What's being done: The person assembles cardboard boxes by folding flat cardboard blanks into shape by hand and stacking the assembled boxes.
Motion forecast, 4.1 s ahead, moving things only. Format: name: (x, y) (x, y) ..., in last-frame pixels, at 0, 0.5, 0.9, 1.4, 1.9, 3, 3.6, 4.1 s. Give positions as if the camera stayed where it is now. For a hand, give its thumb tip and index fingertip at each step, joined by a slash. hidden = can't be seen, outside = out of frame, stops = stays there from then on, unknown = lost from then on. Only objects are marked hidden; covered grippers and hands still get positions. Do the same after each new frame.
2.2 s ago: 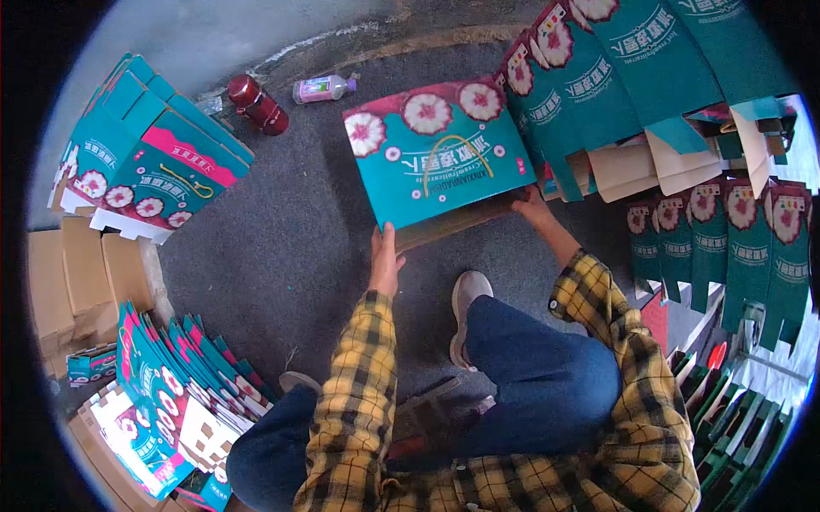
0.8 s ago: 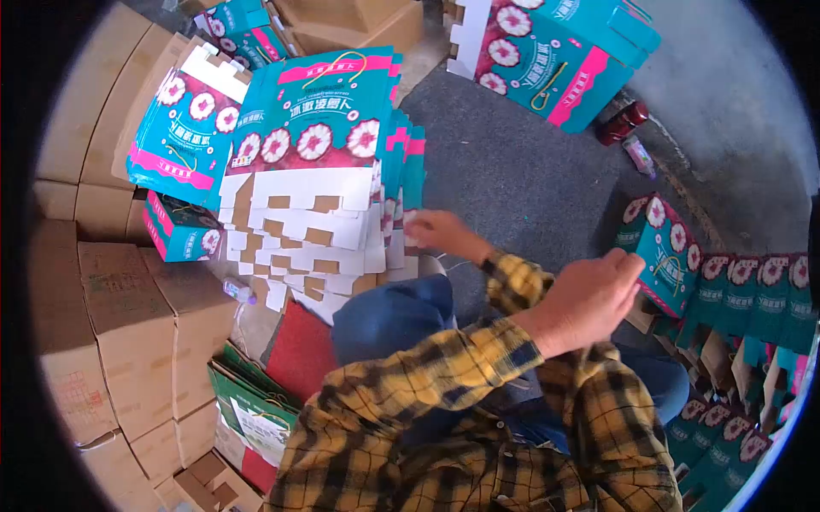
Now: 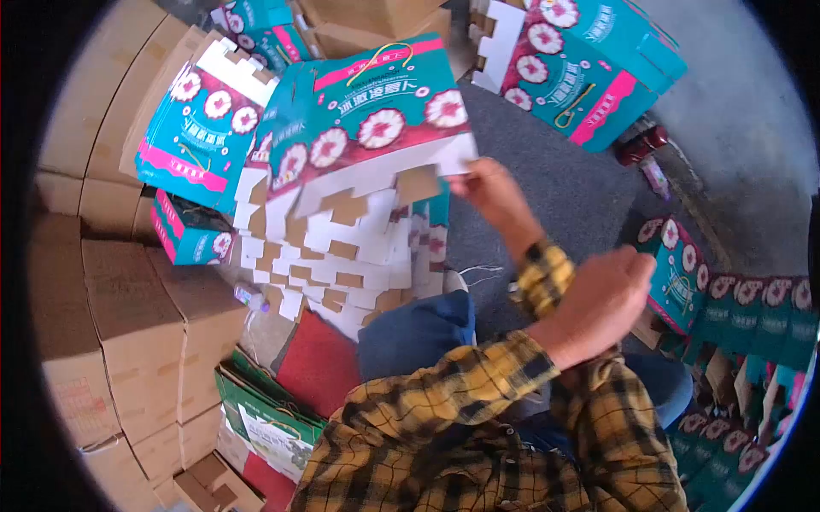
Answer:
teal printed cardboard gift box: (365, 128) (638, 176) (635, 258) (625, 292) (651, 275) (640, 282) (635, 280) (622, 283)
left hand: (643, 284)/(648, 260) (588, 276)/(596, 225) (636, 264)/(636, 257) (669, 312)/(684, 277) (649, 322)/(676, 294) (619, 386)/(636, 340) (631, 383)/(641, 351) (579, 345)/(595, 334)
right hand: (465, 159)/(459, 161) (757, 227)/(742, 213) (732, 270)/(723, 247) (668, 290)/(660, 272) (711, 264)/(702, 255) (700, 264)/(692, 259) (691, 270)/(682, 264) (725, 284)/(703, 276)

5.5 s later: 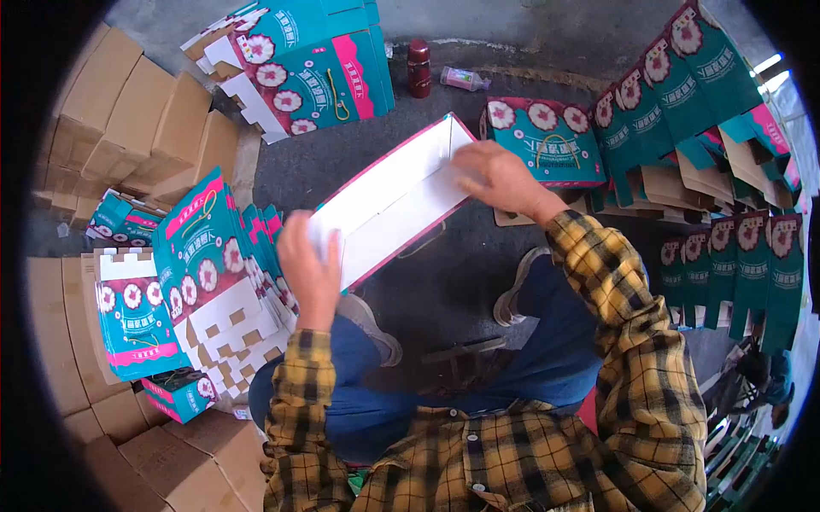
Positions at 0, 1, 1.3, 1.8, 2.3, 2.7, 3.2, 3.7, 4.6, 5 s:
teal printed cardboard gift box: (391, 205) (372, 147) (403, 202) (441, 250) (441, 249) (438, 249) (435, 251) (440, 254) (436, 257) (432, 249)
left hand: (337, 230)/(306, 211) (251, 227)/(271, 211) (287, 266)/(301, 250) (345, 248)/(348, 247) (372, 290)/(355, 270) (366, 298)/(357, 270) (372, 281)/(357, 273) (382, 294)/(336, 258) (386, 295)/(348, 275) (382, 287)/(359, 279)
right hand: (462, 193)/(451, 175) (513, 113)/(496, 117) (509, 172)/(493, 170) (503, 183)/(502, 183) (474, 195)/(486, 196) (486, 183)/(496, 191) (487, 229)/(477, 185) (497, 200)/(523, 181) (493, 267)/(484, 223) (512, 257)/(503, 224)

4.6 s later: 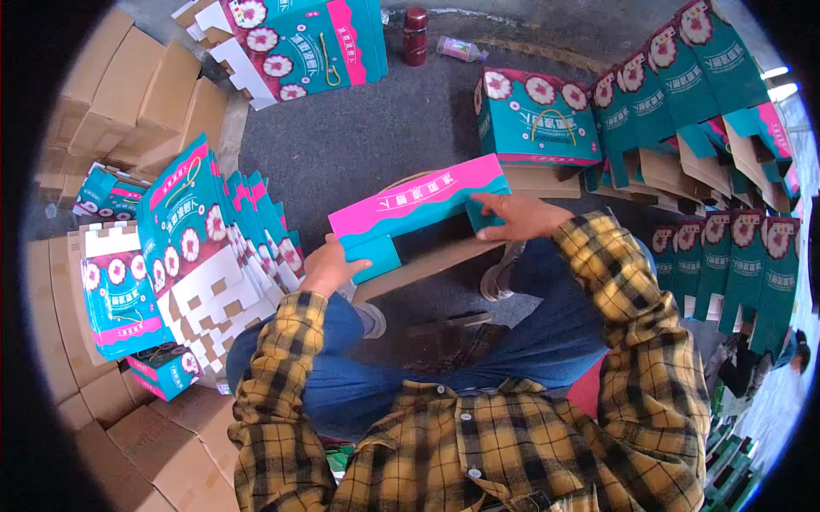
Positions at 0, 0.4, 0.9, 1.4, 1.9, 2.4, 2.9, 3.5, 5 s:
teal printed cardboard gift box: (423, 224) (419, 216) (424, 212) (496, 63) (561, 107) stops
teal printed cardboard gift box: (188, 228) (188, 228) (188, 228) (188, 228) (188, 228) (188, 228) (188, 228) (188, 228) (201, 199)
left hand: (369, 262)/(331, 241) (366, 253)/(343, 246) (353, 237)/(351, 239) (419, 122)/(396, 101) (521, 158)/(498, 128) (522, 165)/(510, 132) (270, 179)/(260, 159) (246, 293)/(246, 290) (221, 239)/(231, 214)
right hand: (483, 236)/(475, 190) (503, 226)/(495, 192) (482, 193)/(502, 183) (577, 104)/(597, 83) (603, 164)/(616, 153) (610, 172)/(618, 166) (621, 184)/(617, 163) (558, 227)/(552, 202) (458, 210)/(422, 152)

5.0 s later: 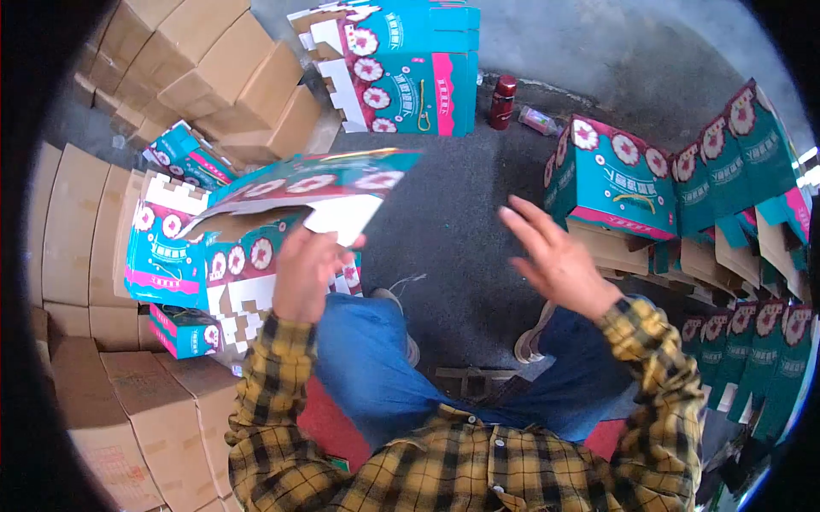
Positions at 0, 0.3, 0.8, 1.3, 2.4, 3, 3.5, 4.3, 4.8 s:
teal printed cardboard gift box: (307, 192) (442, 208) (456, 195) (470, 249) (473, 251) (481, 248) (480, 221) (470, 226) (470, 225)
left hand: (330, 228)/(340, 213) (430, 236)/(448, 227) (401, 260)/(400, 237) (455, 197)/(470, 212) (476, 200)/(472, 206) (474, 207)/(473, 208) (432, 217)/(429, 181) (440, 265)/(436, 214) (459, 263)/(445, 219)
right hand: (522, 260)/(507, 208) (494, 206)/(496, 188) (534, 144)/(533, 120) (450, 239)/(458, 210) (483, 234)/(474, 214) (492, 216)/(486, 220) (522, 192)/(518, 185) (516, 199)/(530, 177) (470, 332)/(472, 327)

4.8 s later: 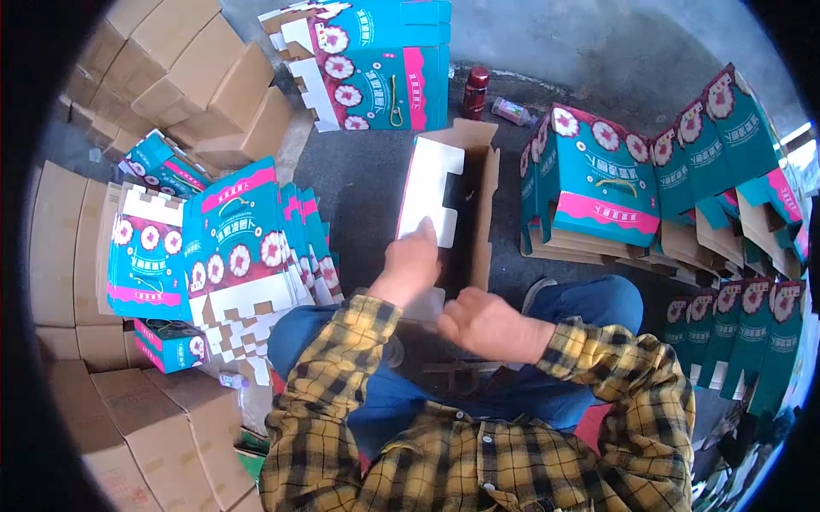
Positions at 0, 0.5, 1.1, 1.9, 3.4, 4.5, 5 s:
teal printed cardboard gift box: (448, 218) (459, 215) (461, 212) (442, 224) (437, 226) (437, 186) (447, 236)
left hand: (440, 257)/(422, 213) (457, 286)/(456, 264) (491, 298)/(482, 285) (394, 261)/(364, 237) (325, 209)/(340, 217) (328, 233)/(345, 230) (347, 253)/(351, 244)
right hand: (456, 327)/(458, 321) (466, 278)/(469, 270) (468, 264)/(462, 250) (507, 212)/(512, 177) (525, 166)/(517, 175) (547, 178)/(527, 182) (530, 215)/(521, 215)

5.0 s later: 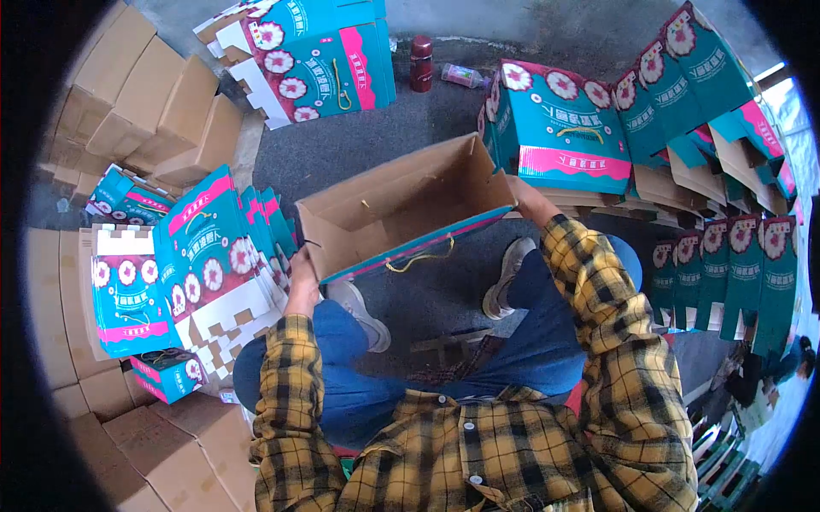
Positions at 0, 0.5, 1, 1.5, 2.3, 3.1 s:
left hand: (308, 247)/(311, 236) (348, 230)/(337, 232) (354, 251)/(338, 238) (344, 253)/(335, 250) (354, 251)/(342, 257) (353, 264)/(337, 259)
right hand: (488, 176)/(479, 177) (458, 179)/(468, 171) (463, 151)/(466, 165) (463, 174)/(468, 152) (465, 204)/(454, 165) (472, 239)/(471, 207)

